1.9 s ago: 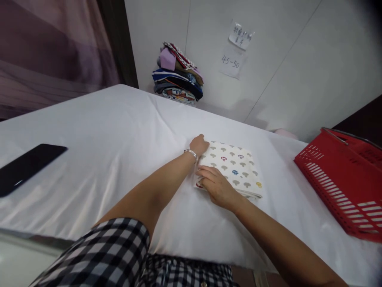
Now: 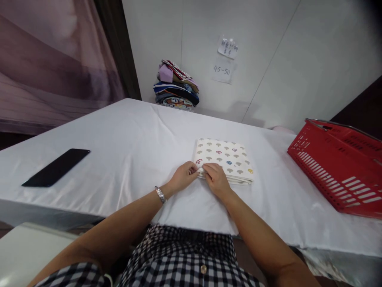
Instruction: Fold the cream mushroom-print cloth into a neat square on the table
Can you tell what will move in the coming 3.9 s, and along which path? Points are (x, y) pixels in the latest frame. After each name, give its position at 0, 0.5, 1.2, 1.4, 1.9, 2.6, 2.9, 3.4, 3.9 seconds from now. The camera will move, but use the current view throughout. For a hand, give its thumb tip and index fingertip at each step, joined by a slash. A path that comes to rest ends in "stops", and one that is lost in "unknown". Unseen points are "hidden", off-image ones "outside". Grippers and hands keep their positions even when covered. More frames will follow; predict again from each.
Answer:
left hand: (199, 173)/(197, 173) (201, 176)/(198, 172) (198, 171)/(197, 170) (198, 171)/(196, 171) (196, 171)/(196, 171) (215, 172)/(215, 173) (215, 172)/(216, 173) (215, 173)/(212, 174) (217, 172)/(212, 175)
right hand: (205, 172)/(200, 168) (204, 171)/(200, 169) (212, 172)/(208, 168) (234, 175)/(230, 170) (247, 179)/(243, 175) (233, 175)/(227, 172) (234, 176)/(228, 172) (234, 175)/(230, 172) (237, 175)/(231, 174)

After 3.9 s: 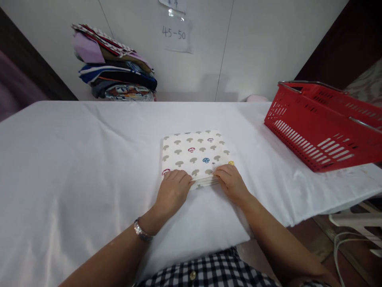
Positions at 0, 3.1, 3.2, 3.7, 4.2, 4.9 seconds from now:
left hand: (193, 181)/(190, 184) (184, 181)/(183, 187) (186, 183)/(185, 186) (191, 187)/(192, 183) (191, 186)/(192, 181) (187, 185)/(195, 179)
right hand: (218, 176)/(212, 176) (223, 159)/(229, 149) (223, 162)/(225, 153) (215, 184)/(210, 179) stops

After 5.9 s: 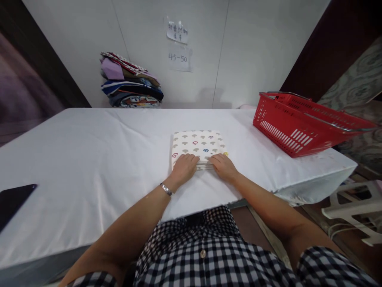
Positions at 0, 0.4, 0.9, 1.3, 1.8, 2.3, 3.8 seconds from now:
left hand: (192, 164)/(198, 161) (196, 167)/(198, 163) (196, 168)/(198, 163) (197, 166)/(198, 162) (199, 166)/(201, 162) (193, 166)/(198, 165) (176, 170)/(175, 167)

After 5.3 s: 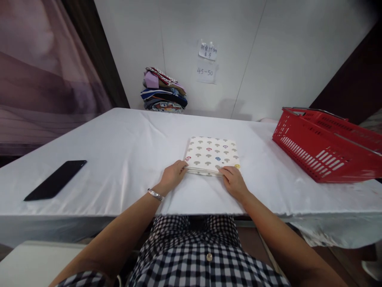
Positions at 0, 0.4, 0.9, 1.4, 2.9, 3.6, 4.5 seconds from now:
left hand: (186, 169)/(187, 167) (190, 169)/(189, 166) (196, 168)/(198, 166) (194, 167)/(196, 169) (207, 177)/(211, 168) (203, 152)/(200, 143) (205, 144)/(199, 138)
right hand: (224, 175)/(217, 170) (224, 175)/(217, 170) (225, 175)/(218, 169) (225, 175)/(218, 170) (216, 155)/(219, 149) (214, 149)/(218, 143) (217, 145)/(223, 141)

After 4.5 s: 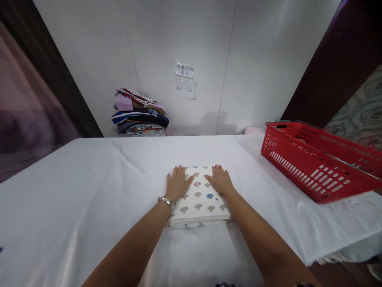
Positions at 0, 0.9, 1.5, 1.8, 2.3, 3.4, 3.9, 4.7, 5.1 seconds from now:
cream mushroom-print cloth: (199, 194) (201, 192) (185, 173) stops
left hand: (193, 177)/(185, 168) (181, 174)/(172, 176) (168, 167)/(159, 164) (164, 179)/(161, 175) (166, 192)/(167, 185) (178, 190)/(182, 187) (179, 189)/(182, 187) (179, 186)/(180, 189) (180, 189)/(180, 192)
right hand: (206, 176)/(213, 167) (222, 185)/(227, 173) (205, 168)/(210, 162) (219, 175)/(218, 171) (211, 187)/(210, 178) (206, 186)/(201, 183) (201, 187)/(197, 185) (202, 185)/(198, 186) (202, 187)/(198, 187)

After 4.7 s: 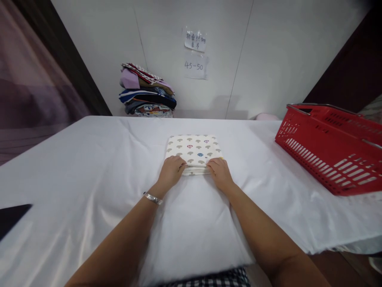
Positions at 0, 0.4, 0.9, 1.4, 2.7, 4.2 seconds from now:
left hand: (186, 165)/(187, 168) (187, 167)/(186, 171) (183, 166)/(186, 167) (183, 169)/(189, 166) (188, 170)/(195, 167) (190, 169)/(193, 167)

